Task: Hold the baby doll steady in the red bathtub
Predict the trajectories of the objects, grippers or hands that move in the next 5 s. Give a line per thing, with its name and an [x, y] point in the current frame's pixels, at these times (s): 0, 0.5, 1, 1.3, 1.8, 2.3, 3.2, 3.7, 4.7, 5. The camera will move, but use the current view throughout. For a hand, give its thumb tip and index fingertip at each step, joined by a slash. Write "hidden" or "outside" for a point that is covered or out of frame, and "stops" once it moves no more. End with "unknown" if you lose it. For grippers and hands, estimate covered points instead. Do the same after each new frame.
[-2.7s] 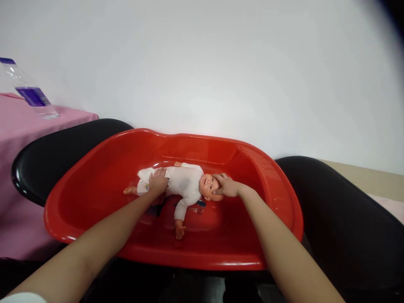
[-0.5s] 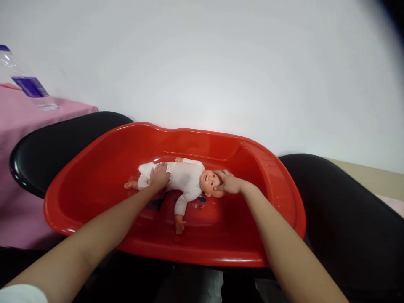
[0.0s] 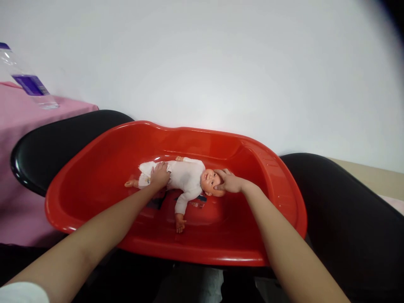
white washcloth: [153, 174] [153, 174] [153, 174] [153, 174] [154, 174] [154, 174] [154, 174] [154, 174] [161, 173] [163, 172]

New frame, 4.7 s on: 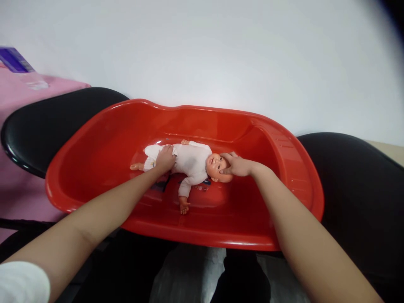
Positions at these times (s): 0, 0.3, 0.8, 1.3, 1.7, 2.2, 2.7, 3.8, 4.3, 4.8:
white washcloth: [163, 156] [165, 156] [181, 158] [168, 157] [156, 157] [169, 155] [174, 156] hidden [178, 157] [160, 156]

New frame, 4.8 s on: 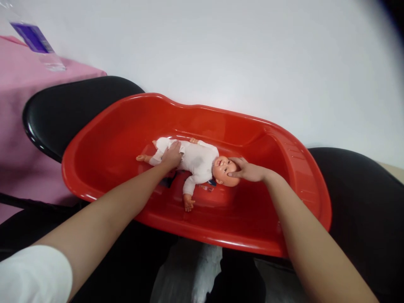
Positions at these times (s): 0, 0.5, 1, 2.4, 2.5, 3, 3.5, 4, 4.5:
white washcloth: [168, 151] [166, 153] [166, 152] [167, 152] [167, 152] [167, 152] [168, 152] [172, 152] [189, 155]
left hand: [182, 152]/[182, 143] [181, 152]/[180, 143] [181, 152]/[181, 143] [182, 150]/[181, 143] [182, 151]/[181, 143] [182, 150]/[181, 143] [182, 151]/[181, 143] [187, 152]/[187, 143] [202, 166]/[211, 156]

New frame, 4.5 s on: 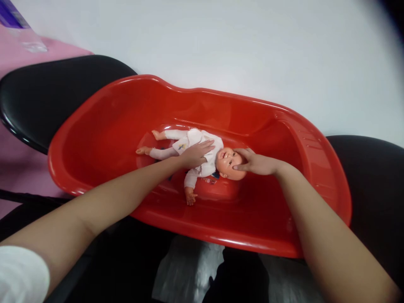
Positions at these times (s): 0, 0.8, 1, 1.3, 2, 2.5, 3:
white washcloth: [189, 146] [165, 143] [171, 143] [188, 146] [172, 143] [184, 145] [182, 144]
left hand: [203, 158]/[214, 147] [182, 141]/[181, 131] [187, 141]/[188, 131] [202, 159]/[214, 147] [188, 143]/[189, 132] [201, 156]/[211, 145] [196, 150]/[203, 139]

